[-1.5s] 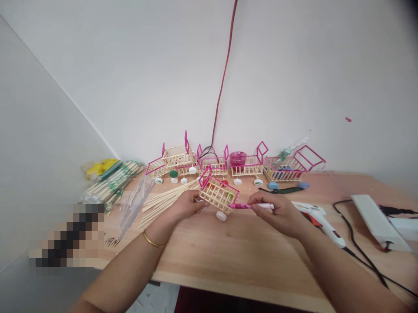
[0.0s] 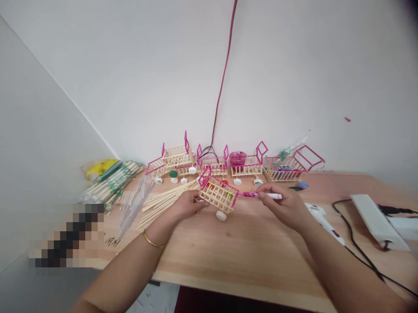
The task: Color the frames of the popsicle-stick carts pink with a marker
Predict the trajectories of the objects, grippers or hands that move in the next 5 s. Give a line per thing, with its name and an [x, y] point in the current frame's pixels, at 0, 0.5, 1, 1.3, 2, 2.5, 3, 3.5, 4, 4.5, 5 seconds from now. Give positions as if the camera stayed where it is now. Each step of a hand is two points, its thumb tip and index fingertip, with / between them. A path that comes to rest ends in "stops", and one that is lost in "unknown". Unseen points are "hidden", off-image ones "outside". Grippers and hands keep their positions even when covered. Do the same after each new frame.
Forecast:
white marker with pink tip: [260, 196] [259, 203] [257, 198] [258, 204] [258, 205] [258, 205] [258, 205] [259, 206] [260, 205] [259, 204] [261, 195]
right hand: [259, 193]/[259, 196] [257, 200]/[256, 204] [256, 197]/[254, 198] [256, 202]/[254, 205] [258, 203]/[256, 207] [257, 202]/[256, 206] [257, 202]/[257, 206] [258, 203]/[258, 207] [258, 202]/[258, 207] [257, 201]/[257, 206] [259, 194]/[259, 195]

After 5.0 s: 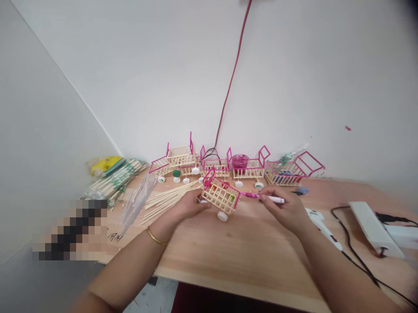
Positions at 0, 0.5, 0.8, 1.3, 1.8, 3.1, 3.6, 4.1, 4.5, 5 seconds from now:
white marker with pink tip: [263, 197] [255, 186] [251, 183] [237, 176] [229, 174] [240, 179] [243, 179] [241, 177] [248, 183] [225, 171]
right hand: [262, 196]/[261, 197] [253, 185]/[253, 189] [248, 182]/[249, 187] [233, 175]/[233, 178] [228, 173]/[228, 175] [236, 178]/[238, 181] [239, 180]/[241, 183] [237, 179]/[238, 181] [244, 183]/[245, 186] [225, 171]/[225, 173]

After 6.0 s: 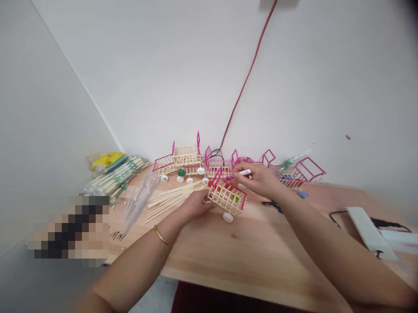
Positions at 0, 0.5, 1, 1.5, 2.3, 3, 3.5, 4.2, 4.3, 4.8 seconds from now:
white marker with pink tip: [238, 175] [248, 181] [264, 189] [257, 184] [270, 188] [275, 186] [288, 183] [265, 190] [267, 189] [272, 186]
left hand: [215, 205]/[216, 200] [215, 205]/[216, 199] [215, 205]/[216, 199] [215, 205]/[216, 199] [215, 204]/[215, 200] [215, 205]/[214, 200] [217, 207]/[216, 200] [216, 208]/[214, 203] [216, 208]/[214, 203] [226, 219]/[217, 200]
right hand: [235, 176]/[234, 178] [246, 182]/[245, 184] [260, 189]/[258, 192] [254, 184]/[254, 187] [266, 187]/[266, 190] [271, 182]/[270, 186] [287, 186]/[278, 180] [266, 195]/[260, 189] [269, 192]/[262, 187] [274, 186]/[267, 184]

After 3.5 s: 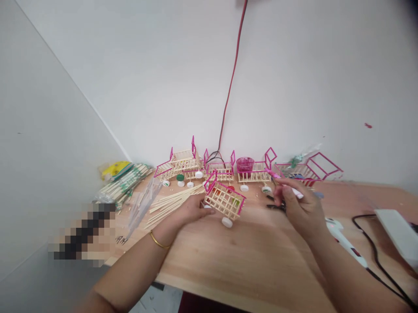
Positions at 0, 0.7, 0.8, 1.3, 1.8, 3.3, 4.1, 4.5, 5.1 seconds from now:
white marker with pink tip: [285, 184] [262, 193] [264, 191] [269, 188] [270, 189] [268, 160] [248, 152] [243, 159] [244, 158]
left hand: [214, 212]/[215, 204] [213, 213]/[213, 207] [214, 213]/[212, 207] [221, 224]/[216, 204] [217, 220]/[209, 186] [220, 223]/[221, 189] [215, 222]/[218, 187] stops
right hand: [283, 187]/[274, 181] [262, 198]/[256, 191] [265, 195]/[259, 189] [271, 188]/[265, 186] [273, 186]/[267, 186] [269, 154]/[269, 159] [247, 145]/[250, 149] [240, 158]/[245, 161] [241, 157]/[244, 160]

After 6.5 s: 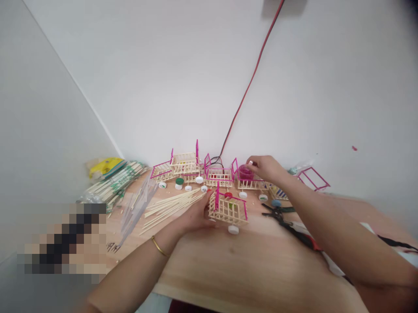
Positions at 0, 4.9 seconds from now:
white marker with pink tip: [250, 165] [247, 244]
right hand: [246, 167]/[247, 168] [248, 247]/[241, 237]

